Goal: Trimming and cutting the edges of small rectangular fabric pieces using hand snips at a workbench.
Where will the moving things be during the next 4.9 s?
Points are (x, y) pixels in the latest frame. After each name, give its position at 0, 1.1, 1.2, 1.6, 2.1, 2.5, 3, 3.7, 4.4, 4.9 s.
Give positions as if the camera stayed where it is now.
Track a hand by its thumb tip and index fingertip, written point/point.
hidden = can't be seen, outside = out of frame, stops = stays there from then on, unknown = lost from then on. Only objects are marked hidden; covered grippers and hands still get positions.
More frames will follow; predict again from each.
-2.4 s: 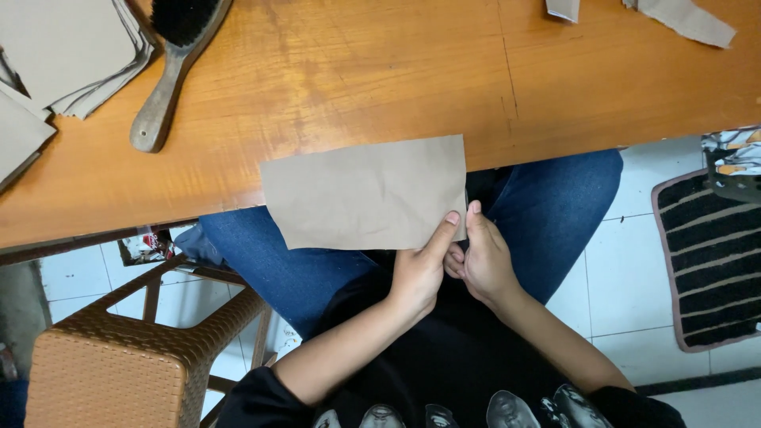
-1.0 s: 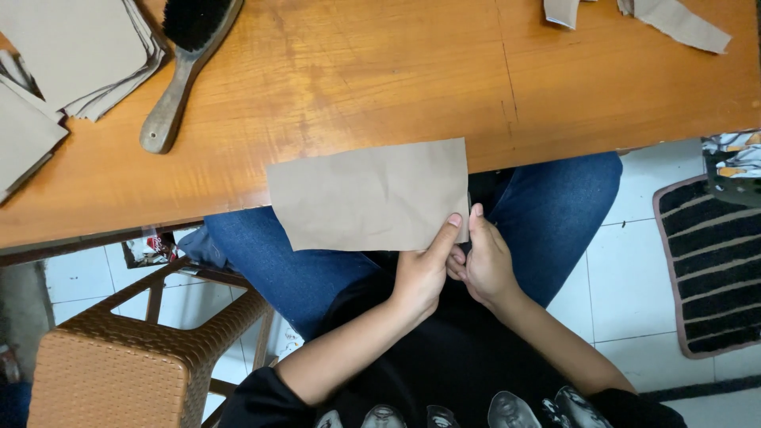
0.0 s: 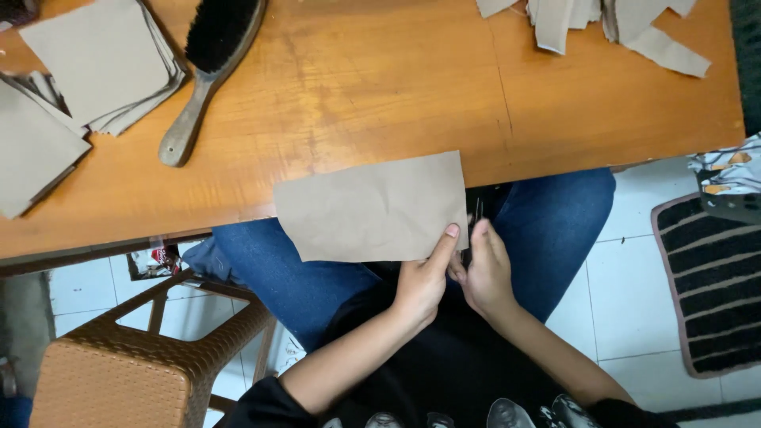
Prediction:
beige rectangular fabric piece: (373, 210) (357, 62) (359, 48) (361, 50) (369, 55) (386, 64) stops
black thread snips: (477, 224) outside outside outside outside outside outside stops
left hand: (455, 229)/(459, 249) outside outside outside outside outside outside outside stops
right hand: (480, 223)/(449, 230) outside outside outside outside outside outside outside stops

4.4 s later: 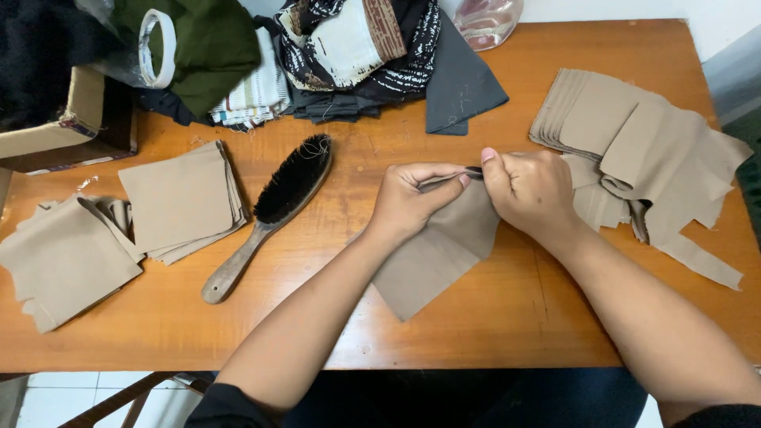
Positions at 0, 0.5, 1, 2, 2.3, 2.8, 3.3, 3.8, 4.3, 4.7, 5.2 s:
left hand: (470, 181)/(471, 166) (469, 183)/(471, 167) (471, 184)/(470, 166) (470, 183)/(468, 169) (469, 183)/(470, 168) (469, 183)/(470, 170) (469, 184)/(474, 176) stops

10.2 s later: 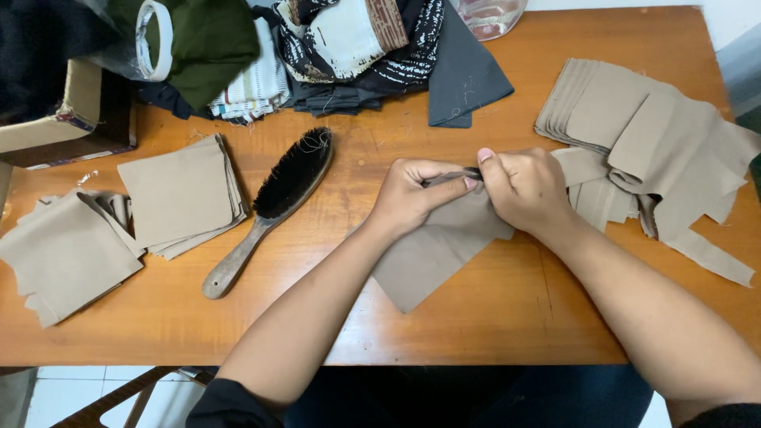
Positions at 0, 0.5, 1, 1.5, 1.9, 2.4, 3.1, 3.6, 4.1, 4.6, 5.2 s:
left hand: (476, 182)/(477, 170) (477, 184)/(478, 172) (478, 185)/(479, 173) (476, 178)/(479, 169) (477, 186)/(480, 174) (478, 187)/(481, 177) (480, 187)/(483, 181) (478, 191)/(484, 181) (476, 191)/(482, 184) (476, 189)/(484, 181) (468, 178)/(474, 174)

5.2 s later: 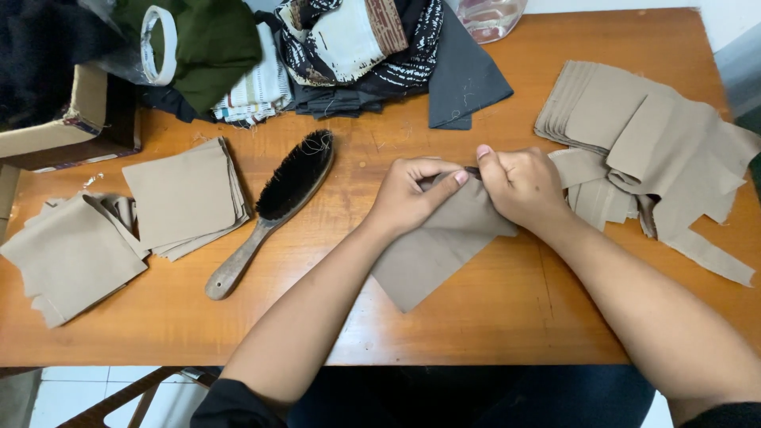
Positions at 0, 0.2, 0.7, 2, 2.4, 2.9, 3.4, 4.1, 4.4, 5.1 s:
black thread snips: (476, 172) (480, 170) (503, 167) (503, 168) (504, 154) (488, 166) (468, 173) (467, 172) (466, 172) (501, 158)
left hand: (467, 179)/(473, 174) (473, 184)/(474, 162) (472, 205)/(459, 134) (472, 213)/(464, 135) (473, 203)/(465, 151) (473, 182)/(468, 173) (473, 185)/(466, 178) (473, 186)/(463, 183) (473, 187)/(463, 185) (467, 178)/(459, 171)
right hand: (486, 150)/(507, 194) (486, 146)/(499, 190) (466, 178)/(463, 176) (461, 187)/(462, 176) (466, 165)/(466, 159) (501, 134)/(469, 178) (476, 157)/(488, 194) (475, 157)/(485, 192) (474, 156)/(483, 191) (505, 122)/(490, 172)

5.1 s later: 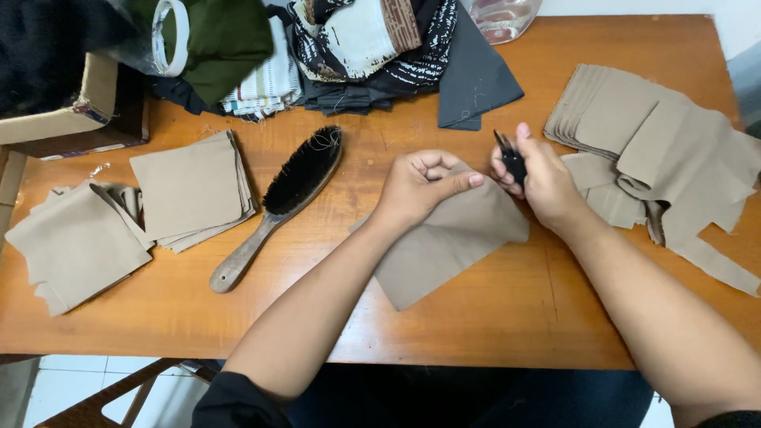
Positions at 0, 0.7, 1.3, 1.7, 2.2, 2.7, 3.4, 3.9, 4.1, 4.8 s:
beige rectangular fabric piece: (444, 237) (441, 200) (438, 220) (435, 222) (435, 225) (430, 229) stops
black thread snips: (511, 160) (548, 142) (527, 152) (525, 153) (532, 148) (530, 154) (525, 152) (523, 157) stops
left hand: (476, 179)/(467, 172) (420, 128)/(419, 126) (464, 187)/(469, 153) (462, 191)/(468, 153) (468, 197)/(469, 155) (453, 200)/(464, 180) (462, 201)/(466, 166) (461, 197)/(465, 157) stops
right hand: (516, 124)/(499, 174) (486, 159)/(533, 155) (495, 161)/(520, 166) (480, 180)/(518, 170) (484, 168)/(524, 165) (486, 164)/(522, 173) (490, 157)/(518, 168) (479, 186)/(517, 173) (485, 176)/(524, 166) (480, 179)/(520, 175)

